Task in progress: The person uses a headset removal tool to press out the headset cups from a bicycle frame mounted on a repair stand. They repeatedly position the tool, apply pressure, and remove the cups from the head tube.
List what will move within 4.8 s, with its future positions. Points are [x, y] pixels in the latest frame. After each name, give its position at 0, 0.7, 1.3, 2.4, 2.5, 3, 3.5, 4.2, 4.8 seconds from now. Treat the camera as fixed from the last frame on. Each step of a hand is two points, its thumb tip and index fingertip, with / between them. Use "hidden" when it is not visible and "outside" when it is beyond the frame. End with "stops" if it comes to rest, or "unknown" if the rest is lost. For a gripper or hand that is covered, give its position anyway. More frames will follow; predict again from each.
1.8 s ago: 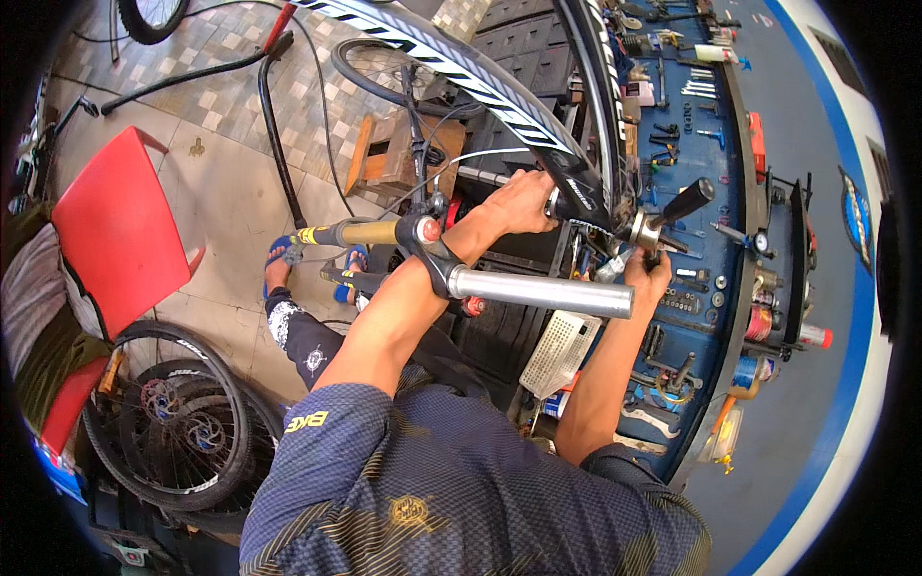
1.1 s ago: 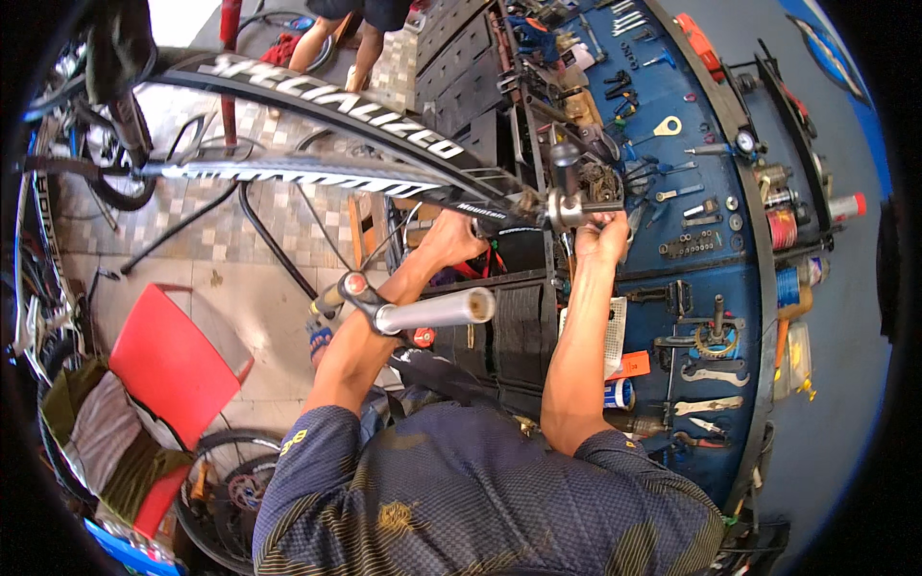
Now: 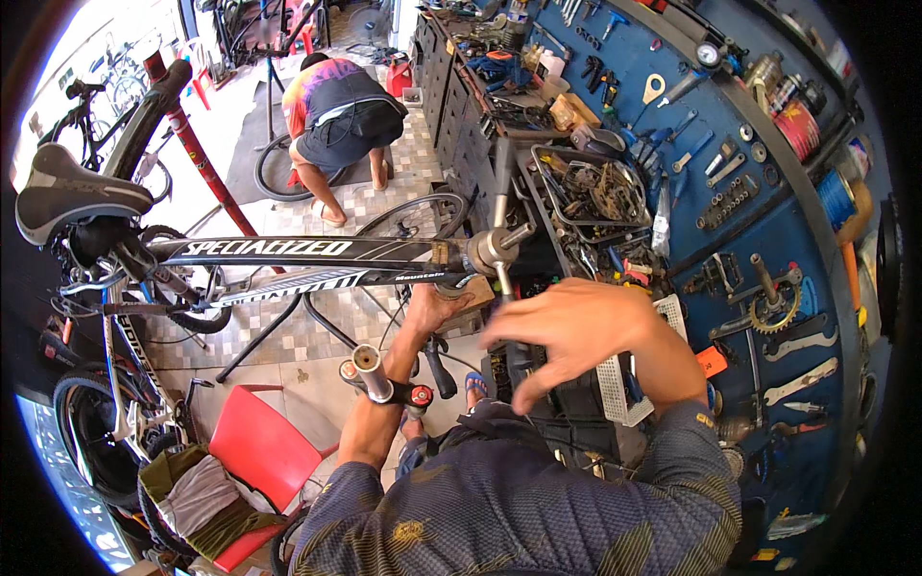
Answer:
headset press tool with long steel shaft and black handles: [493, 251] [503, 248] [509, 216] [694, 183] [710, 230] [726, 382] [734, 458] [735, 533] outside
round metal press plate: hidden hidden hidden [438, 314] [449, 323] [505, 367] [579, 436] [622, 503] hidden
suspension fork with silver steerer tube: [383, 390] [371, 389] [370, 389] [344, 408] [344, 414] [359, 441] [445, 497] [530, 546] [567, 538]
left hand: [471, 297]/[460, 267] [463, 304]/[450, 266] [462, 306]/[446, 265] [455, 342]/[442, 298] [466, 354]/[455, 307] [513, 403]/[517, 352] [566, 473]/[590, 430] [598, 532]/[635, 490] [637, 501]/[644, 462]
right hand: [517, 397]/[489, 329] [450, 270]/[488, 226] [459, 250]/[482, 213] [792, 123]/[774, 123] [800, 170]/[783, 176] [761, 334]/[767, 285] [682, 422]/[720, 376] [707, 512]/[697, 496] [723, 567]/[722, 557]

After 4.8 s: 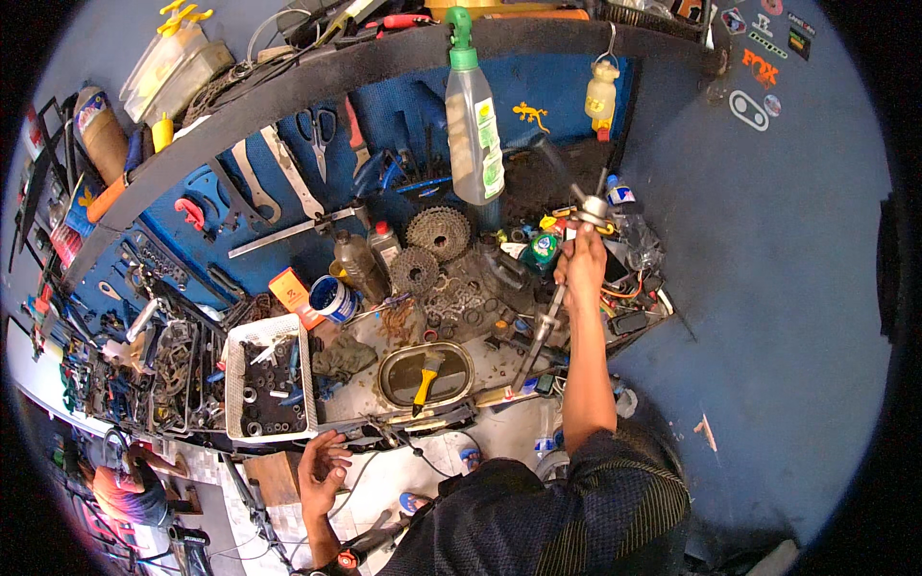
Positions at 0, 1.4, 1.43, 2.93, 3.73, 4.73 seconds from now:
headset press tool with long steel shaft and black handles: [566, 281] [492, 174] [487, 175] hidden [480, 193] [480, 193]
suspension fork with silver steerer tube: [360, 552] outside outside outside outside [297, 573]
left hand: [345, 470]/[330, 433] [323, 497]/[310, 477] [324, 498]/[310, 479] [256, 537]/[252, 535] outside/[288, 575] [316, 566]/[297, 568]
right hand: [585, 223]/[567, 226] [485, 124]/[504, 103] [480, 125]/[501, 99] outside outside [353, 319]/[352, 289]

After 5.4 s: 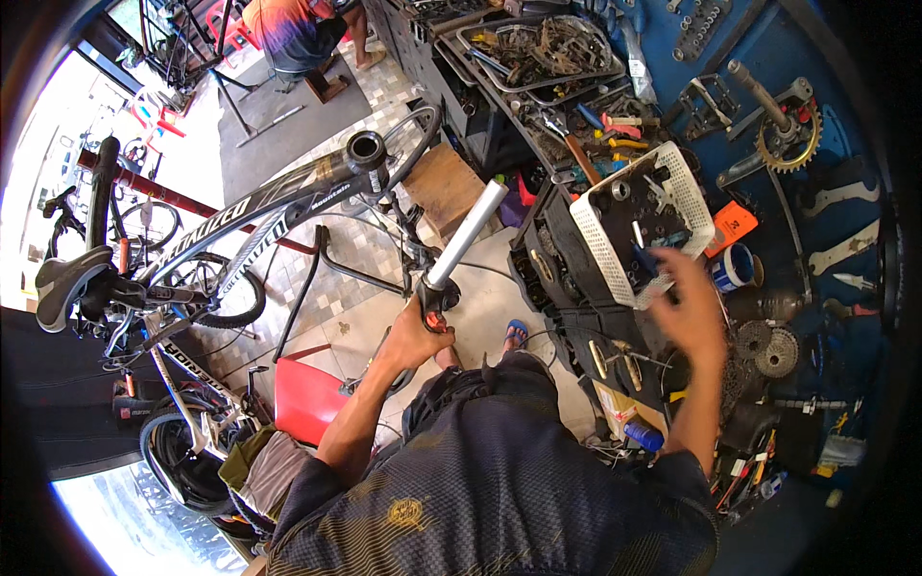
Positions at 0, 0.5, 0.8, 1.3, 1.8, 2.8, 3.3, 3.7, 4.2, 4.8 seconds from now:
suspension fork with silver steerer tube: [434, 292] [416, 305] [412, 306] [413, 307] [396, 332] [401, 358] [402, 363] [399, 358] [394, 326] [402, 318]
left hand: [451, 334]/[433, 305] [433, 346]/[417, 315] [427, 348]/[413, 320] [426, 350]/[412, 323] [402, 385]/[399, 348] [395, 420]/[409, 364] [388, 425]/[407, 374] [389, 418]/[405, 363] [407, 376]/[397, 330] [416, 370]/[398, 323]
right hand: [655, 296]/[661, 258] [450, 307]/[414, 288] [458, 328]/[425, 304] [428, 321]/[406, 294] [448, 288]/[426, 271] [432, 329]/[415, 330] [419, 361]/[395, 367] [429, 334]/[403, 337] [429, 362]/[411, 316] [425, 341]/[391, 296]

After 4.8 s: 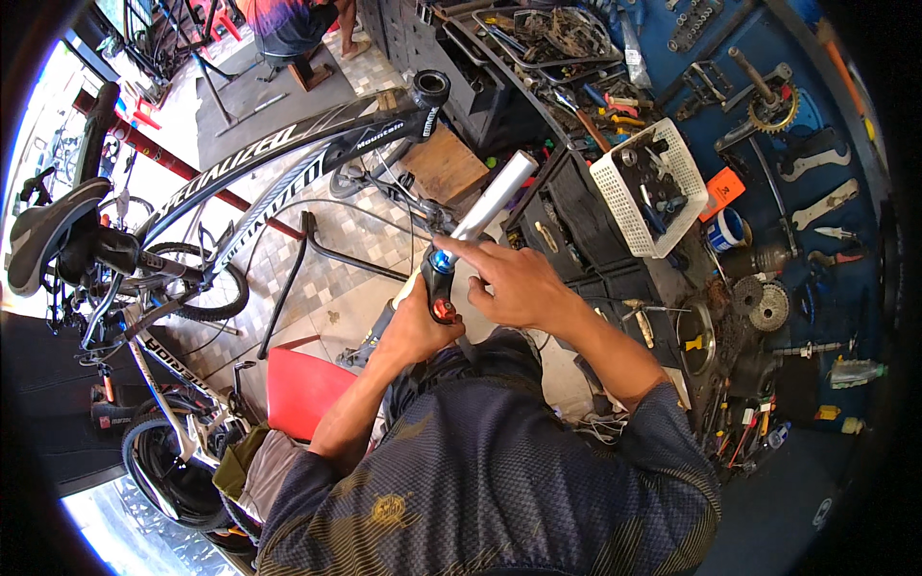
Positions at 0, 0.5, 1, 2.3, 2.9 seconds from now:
suspension fork with silver steerer tube: [439, 272] [406, 278] [379, 294] stops
left hand: [460, 325]/[433, 281] [429, 323]/[412, 292] [411, 331]/[391, 306] stops
right hand: [481, 284]/[447, 237] [514, 225]/[480, 185] [463, 134]/[427, 80] [491, 106]/[447, 87] [484, 92]/[448, 74]

